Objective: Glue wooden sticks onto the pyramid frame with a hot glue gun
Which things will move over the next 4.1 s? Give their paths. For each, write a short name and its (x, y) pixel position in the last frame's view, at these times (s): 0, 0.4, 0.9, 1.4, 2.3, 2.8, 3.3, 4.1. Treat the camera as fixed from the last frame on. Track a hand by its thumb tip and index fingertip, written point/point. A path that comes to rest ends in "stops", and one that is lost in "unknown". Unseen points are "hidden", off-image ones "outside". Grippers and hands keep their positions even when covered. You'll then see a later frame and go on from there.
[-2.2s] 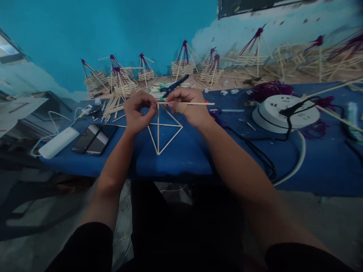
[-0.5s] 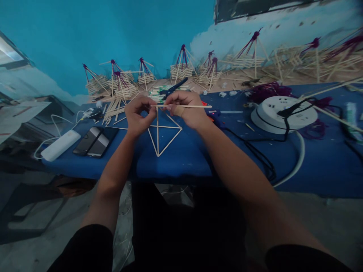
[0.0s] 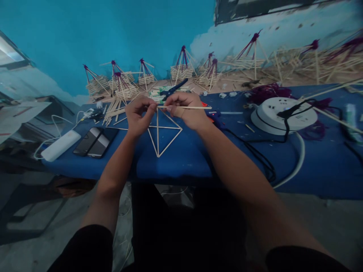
right hand: (162, 107)/(165, 108) (161, 106)/(165, 107) (162, 107)/(166, 105) (157, 111)/(164, 109) (152, 108)/(162, 111) (153, 110)/(157, 111) stops

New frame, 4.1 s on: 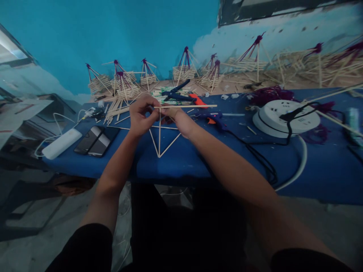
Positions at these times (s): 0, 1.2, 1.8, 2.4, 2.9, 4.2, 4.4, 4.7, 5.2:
left hand: (161, 109)/(159, 108) (161, 110)/(161, 106) (164, 111)/(162, 108) (158, 106)/(157, 102) (158, 100)/(153, 100) (161, 106)/(160, 100) (160, 103)/(159, 98) (160, 105)/(162, 100) (164, 103)/(161, 102)
right hand: (157, 109)/(158, 113) (156, 109)/(159, 114) (158, 109)/(160, 114) (157, 109)/(160, 114) (156, 110)/(161, 113) (163, 103)/(162, 102) (158, 106)/(160, 101) (156, 107)/(160, 104) (161, 104)/(163, 105)

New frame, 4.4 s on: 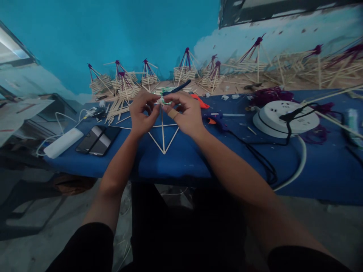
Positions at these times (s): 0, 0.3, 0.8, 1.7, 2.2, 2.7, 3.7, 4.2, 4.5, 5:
bundle of purple yarn: (271, 96) (271, 96) (271, 96) (271, 96) (271, 96) (271, 96) (287, 87) (296, 83) (293, 88) (280, 107)
left hand: (161, 103)/(160, 99) (161, 105)/(163, 100) (165, 103)/(163, 102) (169, 105)/(164, 106) (168, 103)/(166, 105) (170, 103)/(167, 105) (150, 130)/(146, 144) (152, 133)/(147, 145) (151, 133)/(146, 146) (175, 151)/(170, 136)
right hand: (160, 106)/(161, 101) (158, 107)/(161, 104) (163, 104)/(164, 105) (171, 105)/(171, 108) (171, 101)/(171, 106) (178, 84)/(181, 98) unknown

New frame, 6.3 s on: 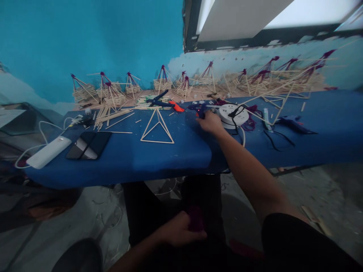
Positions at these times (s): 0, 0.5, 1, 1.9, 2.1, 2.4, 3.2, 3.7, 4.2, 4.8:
bundle of purple yarn: (196, 219) (194, 219) (192, 214) (181, 207) (181, 206) (182, 207) (185, 212) (184, 209) (184, 210) (149, 150)
blue hot glue gun: (200, 110) (197, 111) (198, 112) (198, 112) (198, 112) (198, 112) (198, 112) (190, 105) (190, 101) (191, 102)
left hand: (208, 240)/(190, 234) (205, 239)/(187, 233) (201, 229)/(188, 226) (188, 214)/(180, 218) (187, 213)/(182, 218) (186, 213)/(182, 219) (189, 219)/(182, 224) (187, 216)/(180, 220) (189, 219)/(183, 222) (158, 154)/(151, 163)
right hand: (197, 120)/(202, 118) (196, 120)/(202, 119) (222, 87)/(221, 86) (206, 87)/(205, 89) (197, 96)/(192, 99) unknown

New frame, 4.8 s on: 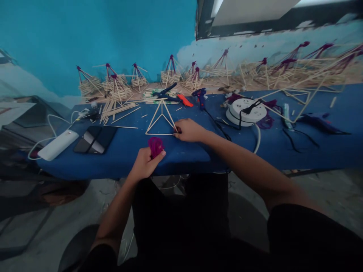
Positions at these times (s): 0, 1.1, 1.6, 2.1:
bundle of purple yarn: (155, 147) (158, 120) (152, 117) (130, 114)
left hand: (164, 151)/(157, 160) (164, 111)/(163, 115) (149, 106)/(152, 108) (118, 104)/(130, 109)
right hand: (174, 135)/(176, 135) (163, 123)/(164, 111) (183, 100)/(180, 99) (219, 91)/(199, 101)

